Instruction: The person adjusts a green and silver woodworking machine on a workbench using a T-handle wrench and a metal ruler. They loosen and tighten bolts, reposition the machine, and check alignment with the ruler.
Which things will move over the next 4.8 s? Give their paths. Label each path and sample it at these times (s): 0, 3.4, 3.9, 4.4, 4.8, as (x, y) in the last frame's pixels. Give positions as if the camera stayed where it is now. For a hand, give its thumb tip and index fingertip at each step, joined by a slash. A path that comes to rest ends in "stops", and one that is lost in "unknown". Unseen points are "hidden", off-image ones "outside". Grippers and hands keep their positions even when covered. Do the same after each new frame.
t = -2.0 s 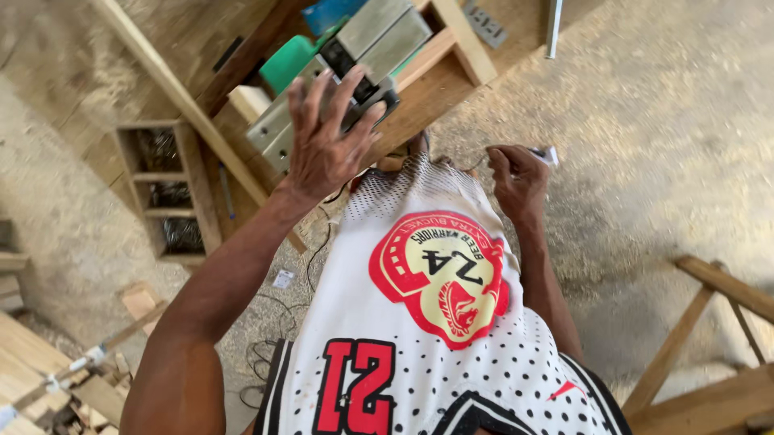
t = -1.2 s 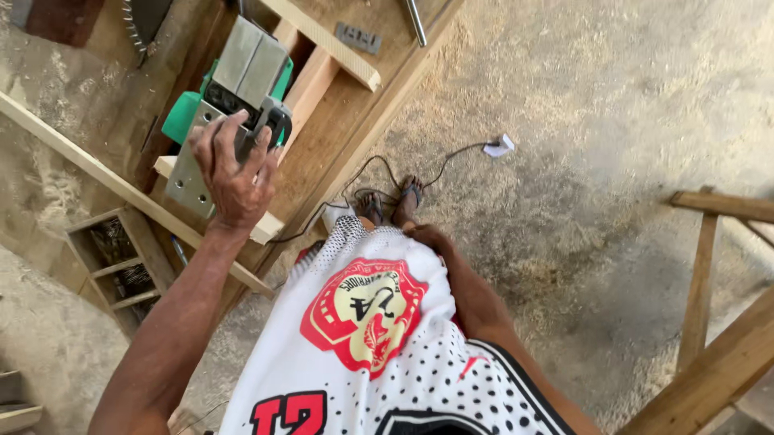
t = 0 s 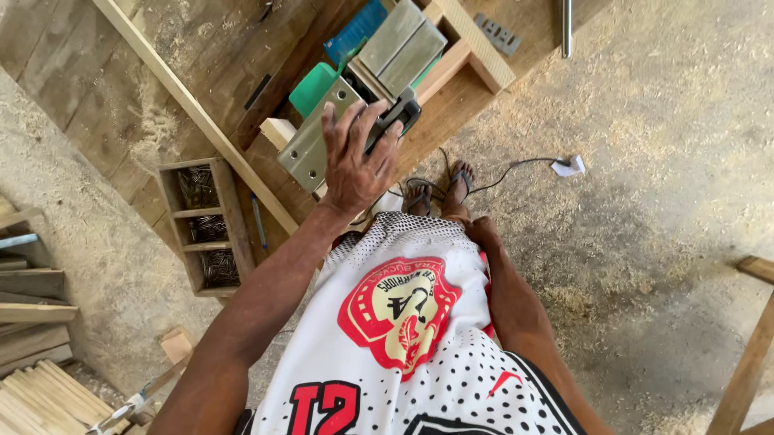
green and silver electric planer: (360, 92) hidden (367, 83) (375, 75) (375, 80)
right hand: (453, 206)/(468, 219) (459, 167)/(458, 168) (520, 179)/(519, 177) (530, 182)/(529, 183) (538, 179)/(538, 179)

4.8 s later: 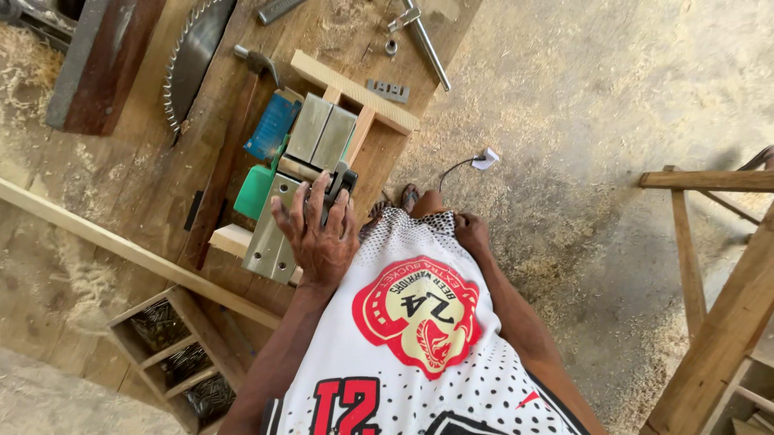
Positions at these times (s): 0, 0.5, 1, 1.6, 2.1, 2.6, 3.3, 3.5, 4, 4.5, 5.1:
green and silver electric planer: (296, 181) (301, 196) (308, 198) (308, 183) (309, 169) (308, 171) (308, 171) (308, 172) (292, 191) (285, 185) (285, 182)
left hand: (347, 205)/(345, 193) (349, 216)/(346, 207) (355, 223)/(350, 214) (358, 209)/(351, 206) (360, 191)/(351, 180) (357, 195)/(352, 183) (354, 195)/(349, 191) (354, 195)/(349, 192) (336, 208)/(329, 200) (320, 224)/(320, 214) (321, 223)/(316, 214)
right hand: (456, 216)/(456, 216) (453, 219)/(454, 220) (456, 215)/(457, 217) (454, 221)/(454, 221) (459, 225)/(458, 226) (461, 225)/(462, 228) (462, 226)/(462, 226) (463, 226)/(463, 227) (446, 228)/(448, 230) (428, 226)/(425, 227) (429, 225)/(427, 228)

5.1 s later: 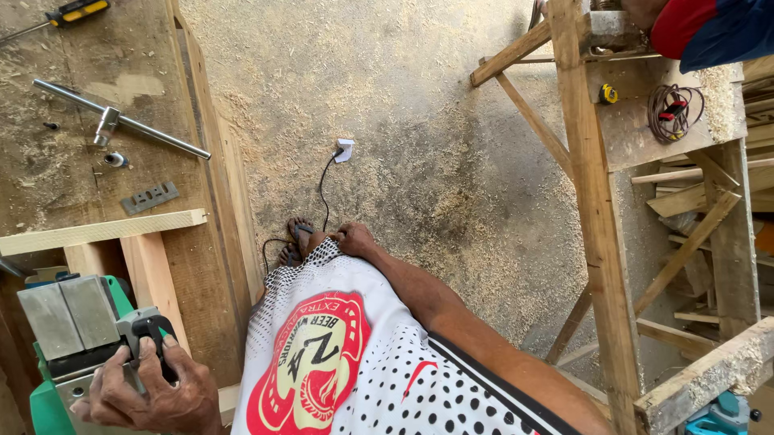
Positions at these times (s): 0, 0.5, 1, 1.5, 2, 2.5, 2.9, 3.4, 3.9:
green and silver electric planer: (91, 362) (104, 371) (125, 313) (130, 315) (134, 313) (153, 305) stops
small dark bolt: (51, 124) (51, 124) (51, 124) (51, 124) (51, 124) (51, 124) (114, 39) outside outside
left hand: (168, 361)/(155, 358) (174, 345)/(162, 340) (195, 296)/(180, 292) (199, 299)/(181, 294) (203, 290)/(188, 294) (218, 282)/(203, 292) (225, 274)/(209, 289) (228, 274)/(207, 286) (230, 271)/(208, 285)
right hand: (333, 233)/(335, 235) (339, 231)/(341, 229) (368, 209)/(369, 209) (364, 197)/(364, 196) (323, 160)/(319, 160) (234, 120)/(230, 123) (145, 51)/(134, 45) outside outside

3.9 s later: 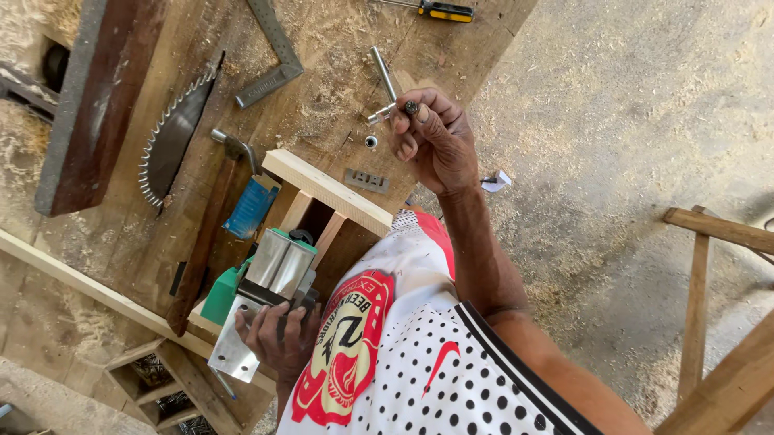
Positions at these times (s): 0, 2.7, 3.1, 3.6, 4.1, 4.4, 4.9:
green and silver electric planer: (260, 300) (262, 313) (258, 313) (259, 311) (245, 304) (240, 309) (250, 304)
steel T-handle socket wrench: (389, 92) (389, 92) (389, 92) (389, 92) (389, 92) (311, 176) (142, 408)
small dark bolt: (411, 109) hidden hidden (256, 349) hidden hidden hidden
left hand: (319, 305)/(301, 311) (313, 323)/(301, 323) (312, 326)/(299, 331) (306, 324)/(297, 330) (260, 297)/(248, 294) (241, 287)/(224, 286) (244, 283)/(232, 281)
right hand: (426, 113)/(408, 104) (369, 130)/(371, 127) (391, 227)/(389, 226) (296, 314)/(288, 314) (396, 140)/(399, 129) (417, 133)/(415, 125) (301, 264)/(295, 239)

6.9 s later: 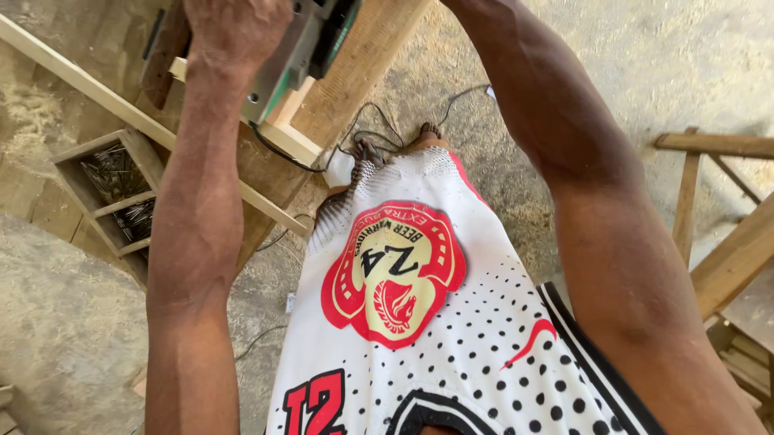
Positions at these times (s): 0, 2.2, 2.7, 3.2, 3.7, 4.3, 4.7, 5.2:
green and silver electric planer: (288, 42) (154, 116) (154, 116) (154, 116) (154, 116) (154, 116) (142, 93) (142, 90)
steel T-handle socket wrench: hidden hidden (162, 124) (18, 205) (95, 123) (81, 102) (39, 109) (0, 123)
left hand: (266, 12)/(259, 7) outside (344, 112)/(341, 93) (287, 83)/(316, 75) (407, 70)/(406, 67) (333, 72)/(322, 50) (322, 61)/(303, 37) (332, 61)/(312, 35)

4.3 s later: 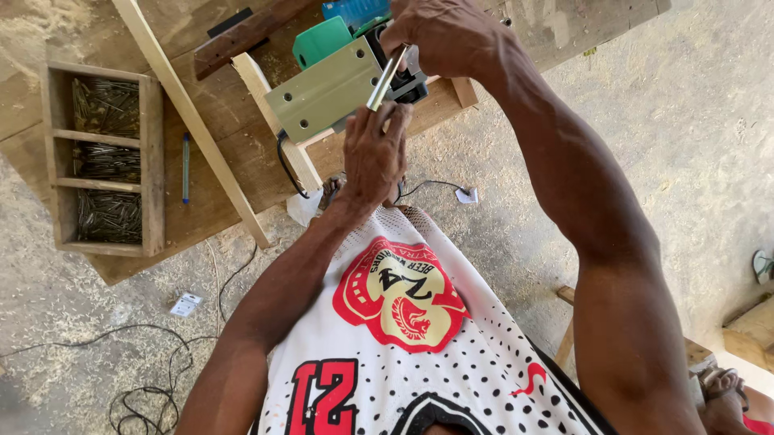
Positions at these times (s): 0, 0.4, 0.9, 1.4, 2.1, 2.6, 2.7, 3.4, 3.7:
green and silver electric planer: (360, 73) (350, 69) (350, 67) (349, 49) (343, 46) (341, 42) (356, 47) (467, 65) (489, 72)
steel T-handle socket wrench: (397, 58) (389, 55) (412, 49) (437, 47) (439, 49) (433, 34) (415, 36) (448, 87) (454, 105)
left hand: (406, 122)/(408, 103) (403, 111)/(398, 86) (410, 114)/(405, 88) (418, 88)/(404, 44) (409, 77)/(405, 45) (405, 69)/(402, 42) (402, 55)/(395, 30) (419, 50)/(416, 30) (412, 50)/(416, 39)
right hand: (420, 45)/(396, 45) (413, 55)/(396, 48) (417, 70)/(416, 60) (425, 58)/(431, 56) (426, 56)/(431, 54) (414, 45)/(424, 44) (410, 42)/(421, 38) (424, 51)/(434, 43) (412, 46)/(420, 43)

